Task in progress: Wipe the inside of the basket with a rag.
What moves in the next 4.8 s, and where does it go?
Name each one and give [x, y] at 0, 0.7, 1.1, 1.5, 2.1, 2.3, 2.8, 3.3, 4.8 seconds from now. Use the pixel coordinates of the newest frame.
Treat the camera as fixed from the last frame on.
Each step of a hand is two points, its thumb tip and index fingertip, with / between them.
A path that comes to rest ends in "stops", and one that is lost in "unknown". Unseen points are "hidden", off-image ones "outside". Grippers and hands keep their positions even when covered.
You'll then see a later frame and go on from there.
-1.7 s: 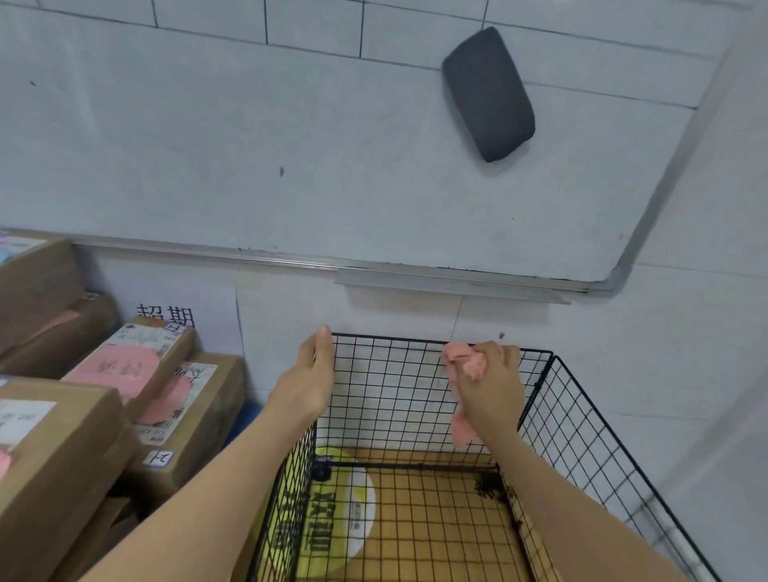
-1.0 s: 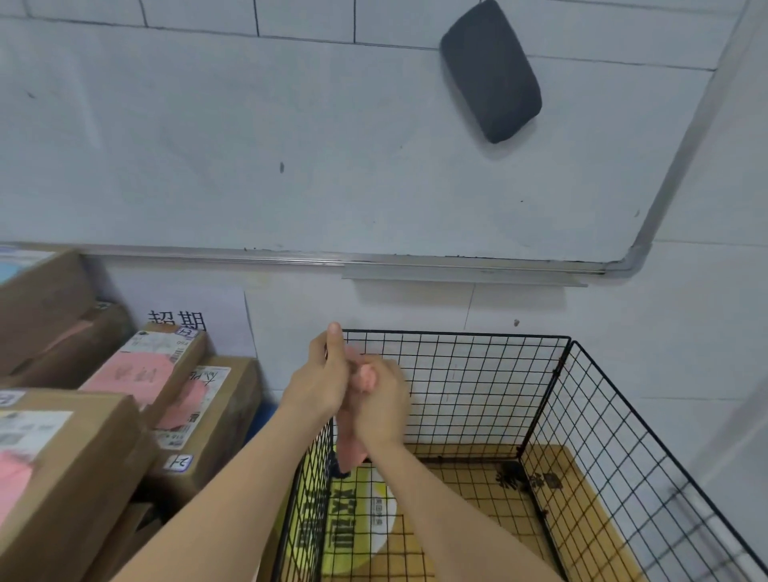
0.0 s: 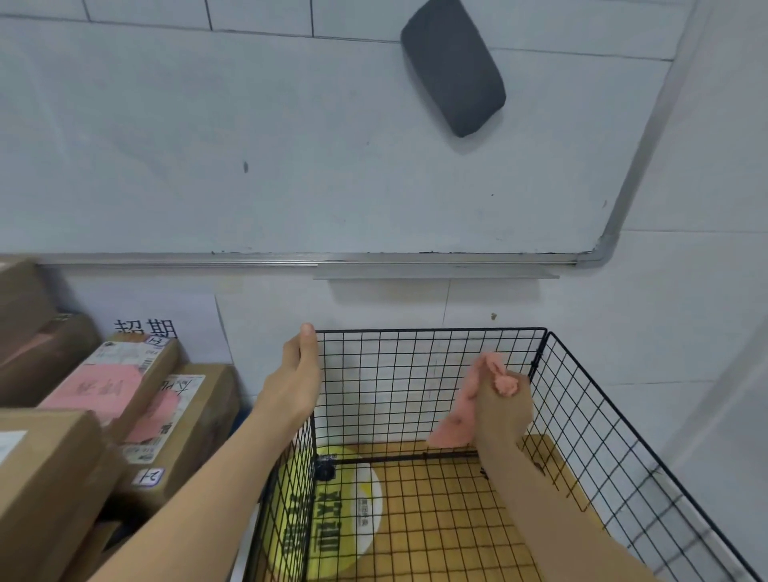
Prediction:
pink rag: [470, 406] [348, 429] [470, 420] [390, 440] [388, 454] [451, 454] [383, 470] [368, 476] [426, 476]
black wire basket: [444, 474] [446, 481] [446, 484] [449, 486] [443, 501] [446, 507] [448, 502] [446, 497] [448, 507]
right hand: [493, 365]/[491, 379] [348, 388]/[355, 397] [495, 396]/[501, 394] [392, 398]/[399, 412] [389, 402]/[397, 410] [461, 427]/[482, 408] [384, 432]/[394, 445] [371, 432]/[386, 443] [418, 451]/[431, 458]

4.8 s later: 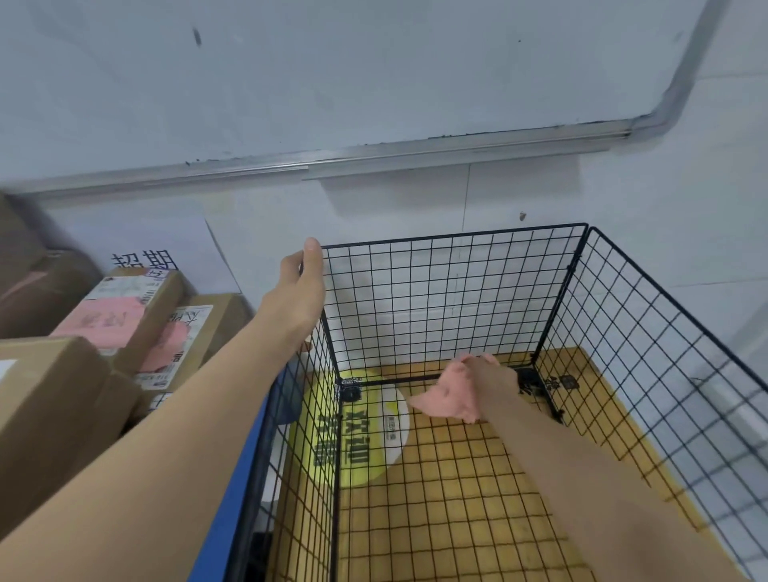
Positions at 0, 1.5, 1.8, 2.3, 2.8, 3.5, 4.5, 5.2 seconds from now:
pink rag: [452, 392] [385, 332] [345, 321] [326, 308] [347, 431] [329, 358] [345, 510] [328, 528]
black wire basket: [474, 418] [481, 401] [474, 401] [468, 421] [460, 440] [489, 480] [496, 543] outside
left hand: [309, 236]/[303, 246] [306, 247]/[298, 253] [297, 260]/[298, 256] [296, 261]/[302, 262] [290, 259]/[298, 261] [282, 270]/[307, 290] [310, 302]/[289, 293] [280, 385]/[279, 368]
right hand: [443, 370]/[458, 376] [376, 321]/[392, 290] [339, 302]/[344, 277] [293, 280]/[292, 283] [350, 436]/[342, 407] [297, 327]/[298, 299] [338, 466]/[333, 472] [304, 510]/[303, 474]

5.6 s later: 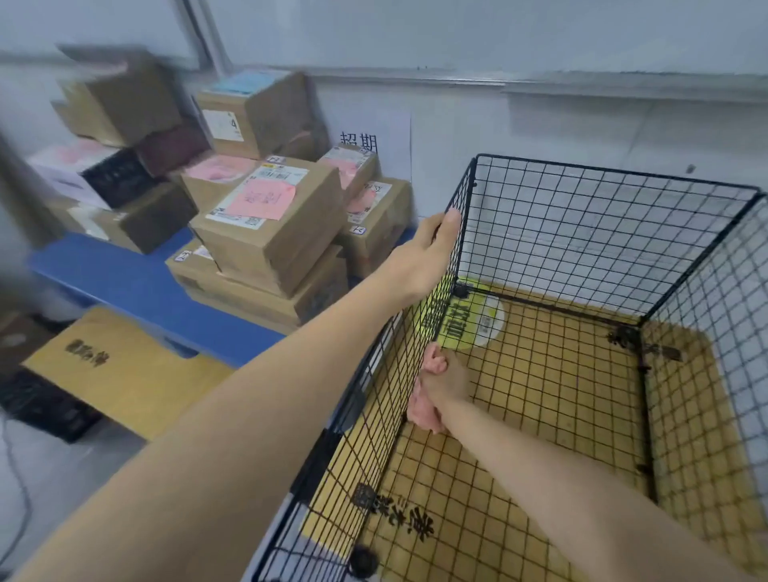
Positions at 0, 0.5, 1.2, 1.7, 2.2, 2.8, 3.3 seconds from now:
pink rag: [426, 390] [425, 364] [416, 446] [407, 464] [395, 426] [404, 509] [382, 526]
black wire basket: [534, 396] [544, 421] [546, 432] [567, 408] [581, 418] [560, 417] [567, 425]
left hand: [455, 208]/[447, 207] [444, 206]/[437, 219] [447, 245]/[433, 233] [445, 242]/[431, 226] [444, 238]/[430, 226] [437, 241]/[428, 229] [437, 240]/[427, 229]
right hand: [421, 372]/[424, 356] [417, 331]/[428, 315] [400, 424]/[399, 398] [391, 436]/[394, 419] [373, 397]/[388, 374] [383, 488]/[382, 471] [359, 493]/[369, 484]

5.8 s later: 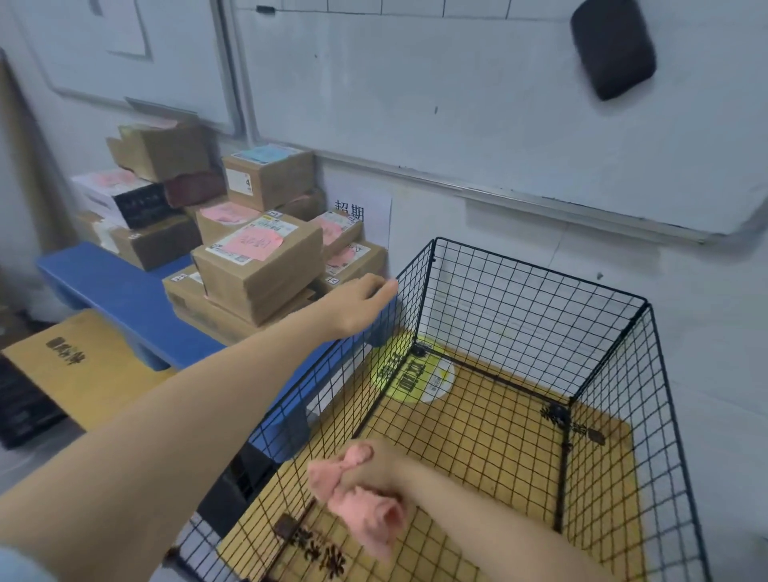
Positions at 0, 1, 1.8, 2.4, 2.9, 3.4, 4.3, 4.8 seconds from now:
pink rag: [358, 498] [405, 376] [534, 444] [451, 405] [523, 448] [402, 435] [451, 516] [369, 525]
black wire basket: [462, 438] [478, 376] [480, 389] [469, 402] [470, 418] [457, 418] [441, 465] [438, 472]
left hand: [397, 279]/[387, 281] [459, 251]/[449, 233] [458, 247]/[449, 234] [453, 233]/[448, 236] [452, 248]/[437, 238] [433, 255]/[422, 248] [416, 292]/[396, 274] [416, 300]/[395, 279]
right hand: [334, 494]/[328, 475] [402, 371]/[414, 345] [537, 416]/[536, 402] [409, 385]/[407, 369] [519, 456]/[525, 433] [372, 432]/[370, 409] [439, 501]/[429, 475] [369, 542]/[353, 516]

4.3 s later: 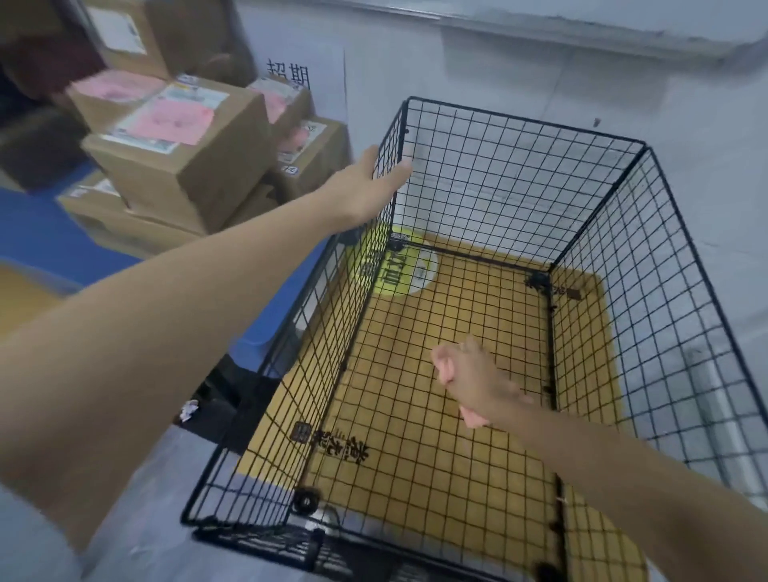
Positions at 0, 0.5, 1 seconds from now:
pink rag: [462, 390] [389, 415] [524, 475]
black wire basket: [462, 348] [460, 355] [465, 364]
right hand: [449, 380]/[435, 359] [392, 429]/[371, 411] [503, 468]/[485, 434]

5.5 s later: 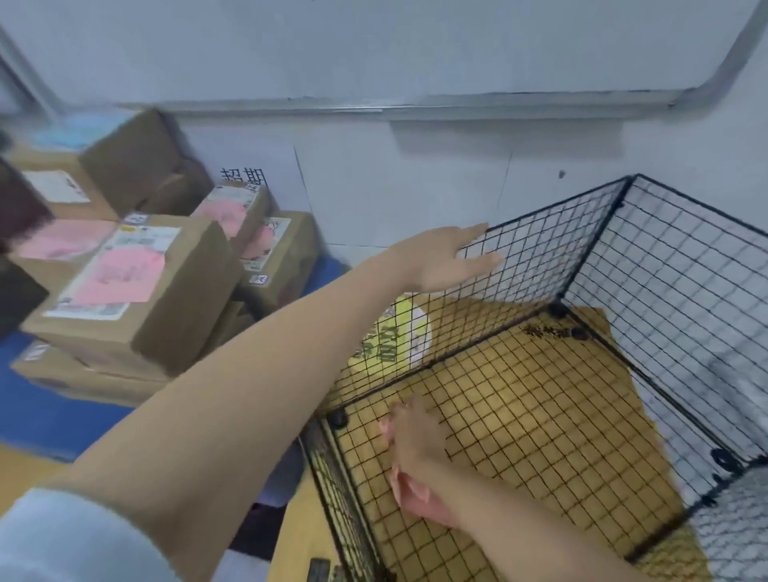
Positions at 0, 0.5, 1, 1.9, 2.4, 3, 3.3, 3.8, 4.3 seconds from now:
pink rag: hidden [428, 438] [451, 390] [385, 335] [380, 276] [378, 308] [383, 359] [376, 295] [385, 413]
black wire basket: [552, 402] [532, 366] [533, 319] [502, 299] [504, 305] [494, 311] [490, 312] [499, 335] [501, 333]
left hand: [501, 254]/[483, 223] [464, 234]/[469, 212] [450, 211]/[457, 183] [389, 170]/[391, 175] [388, 164]/[390, 180] [389, 166]/[388, 185] [391, 170]/[385, 185] [395, 181]/[364, 180] [402, 219]/[358, 185]

